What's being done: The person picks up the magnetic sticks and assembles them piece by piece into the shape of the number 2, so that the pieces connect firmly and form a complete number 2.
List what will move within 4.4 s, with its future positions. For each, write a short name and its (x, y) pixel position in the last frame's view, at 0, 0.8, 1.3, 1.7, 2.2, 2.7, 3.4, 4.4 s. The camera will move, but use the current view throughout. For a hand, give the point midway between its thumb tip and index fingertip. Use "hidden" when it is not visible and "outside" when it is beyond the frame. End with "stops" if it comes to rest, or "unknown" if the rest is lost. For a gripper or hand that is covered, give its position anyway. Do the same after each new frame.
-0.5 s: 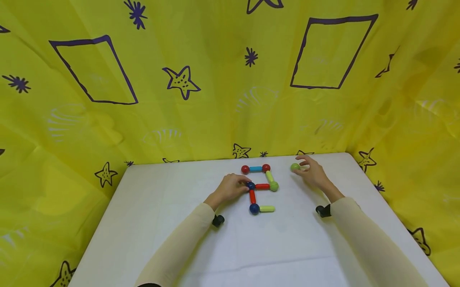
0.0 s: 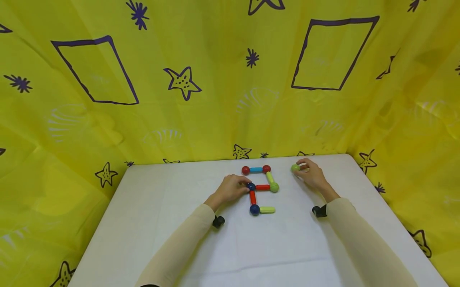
light green magnetic ball: (295, 169) (295, 169) (295, 172) (294, 177) (289, 185) (284, 193) (283, 203) (282, 204)
left hand: (254, 187) (254, 187) (254, 187) (254, 187) (254, 188) (254, 188) (254, 187) (263, 190)
right hand: (299, 168) (299, 169) (298, 172) (298, 178) (293, 186) (287, 196) (286, 205) (285, 205)

